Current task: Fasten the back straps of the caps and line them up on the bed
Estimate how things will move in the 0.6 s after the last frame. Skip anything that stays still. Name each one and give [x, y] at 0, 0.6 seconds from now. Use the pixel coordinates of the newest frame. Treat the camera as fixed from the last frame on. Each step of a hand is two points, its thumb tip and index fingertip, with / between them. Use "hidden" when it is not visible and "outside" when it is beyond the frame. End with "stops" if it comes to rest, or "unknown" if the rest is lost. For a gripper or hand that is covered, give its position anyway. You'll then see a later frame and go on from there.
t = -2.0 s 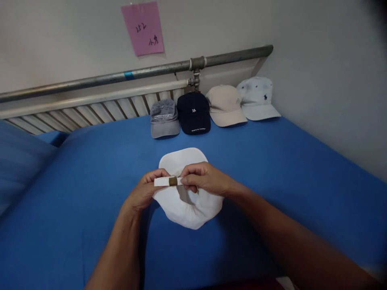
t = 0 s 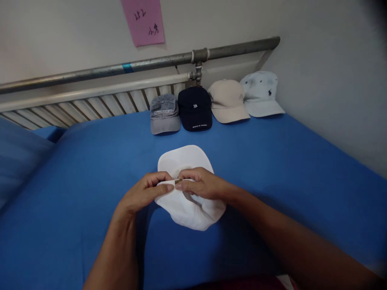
right hand: [175, 185]/[182, 189] [192, 187]/[188, 184]

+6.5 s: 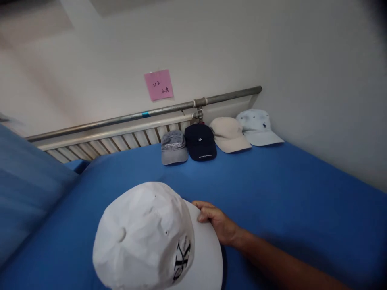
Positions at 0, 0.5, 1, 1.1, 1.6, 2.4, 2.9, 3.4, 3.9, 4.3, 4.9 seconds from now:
white cap with CK logo: [154, 238] [156, 232] [178, 205] [179, 200] [182, 208] [188, 215] [190, 218] [191, 214] stops
right hand: [201, 219]/[196, 215] [199, 219]/[201, 215] [206, 197]/[200, 192] [207, 194]/[201, 189] [205, 188]/[199, 188] [213, 173]/[206, 175] [208, 178]/[203, 180] [209, 178]/[205, 178] [210, 176]/[205, 177] [211, 175]/[200, 179] [212, 175]/[200, 176]

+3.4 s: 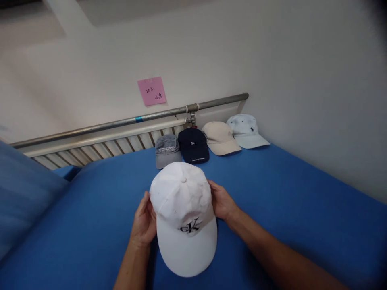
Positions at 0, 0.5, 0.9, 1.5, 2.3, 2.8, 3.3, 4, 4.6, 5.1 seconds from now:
white cap with CK logo: [184, 216] [185, 215] [186, 218] [186, 216] [197, 196] [189, 182] [134, 155] [141, 153] stops
left hand: [151, 194]/[157, 188] [156, 195]/[160, 191] [155, 198]/[158, 193] [156, 196]/[158, 193] [176, 205]/[178, 199] [171, 204]/[171, 194] [129, 175]/[126, 166] [133, 166]/[131, 162] [132, 169]/[128, 166] [134, 167]/[131, 167]
right hand: [201, 180]/[197, 181] [203, 178]/[197, 179] [203, 177]/[192, 181] [204, 177]/[192, 179] [216, 170]/[214, 169] [220, 170]/[218, 171] [214, 171]/[211, 173] [210, 174]/[208, 174] [207, 174]/[206, 176] [205, 175]/[203, 177]

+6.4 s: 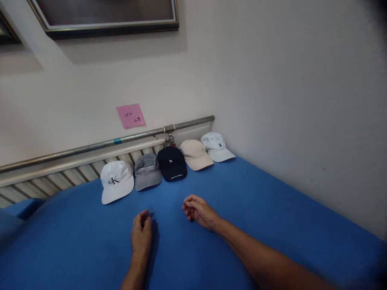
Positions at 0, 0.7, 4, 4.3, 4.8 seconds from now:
pale blue cap with small dark logo: [217, 147] [217, 147] [132, 216] [146, 225] [153, 225]
left hand: [148, 216]/[148, 211] [140, 209]/[141, 219] unknown
right hand: [185, 203]/[185, 203] [190, 190]/[189, 198] [176, 205]/[174, 198] [179, 198]/[177, 191] [169, 231]/[162, 229]

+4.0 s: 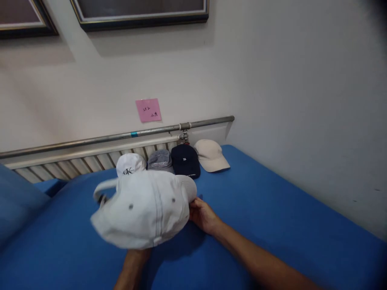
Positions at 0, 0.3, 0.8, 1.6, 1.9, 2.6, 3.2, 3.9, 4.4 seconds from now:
pale blue cap with small dark logo: [145, 209] [158, 221] [166, 222] [172, 222] [172, 222] [172, 224] stops
right hand: [189, 205]/[187, 197] [194, 199]/[192, 191] [186, 233]/[179, 230] [196, 227]/[188, 224] [183, 228]/[180, 222] [197, 223]/[189, 225] [187, 226]/[180, 226] [188, 223]/[187, 228] [198, 207]/[197, 212]

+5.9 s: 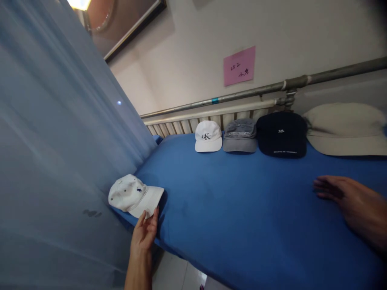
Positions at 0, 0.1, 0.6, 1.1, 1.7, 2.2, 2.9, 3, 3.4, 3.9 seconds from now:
white cap with CK logo: [208, 137] [208, 137] [208, 137] [211, 136] [297, 195] [282, 193] [300, 190] [298, 190] [294, 190] [290, 194]
pale blue cap with small dark logo: [134, 196] [177, 185] stops
left hand: [148, 211]/[149, 205] [154, 215]/[159, 209] [203, 164]/[204, 163] [202, 145]/[204, 145] [245, 173]/[240, 164] [248, 180]/[253, 179] [279, 196]/[284, 190] [279, 198]/[285, 191] [283, 202]/[289, 195] [268, 198]/[274, 190]
right hand: [323, 178]/[319, 181] [322, 180]/[318, 179] [328, 176]/[316, 178] [320, 173]/[308, 178] unknown

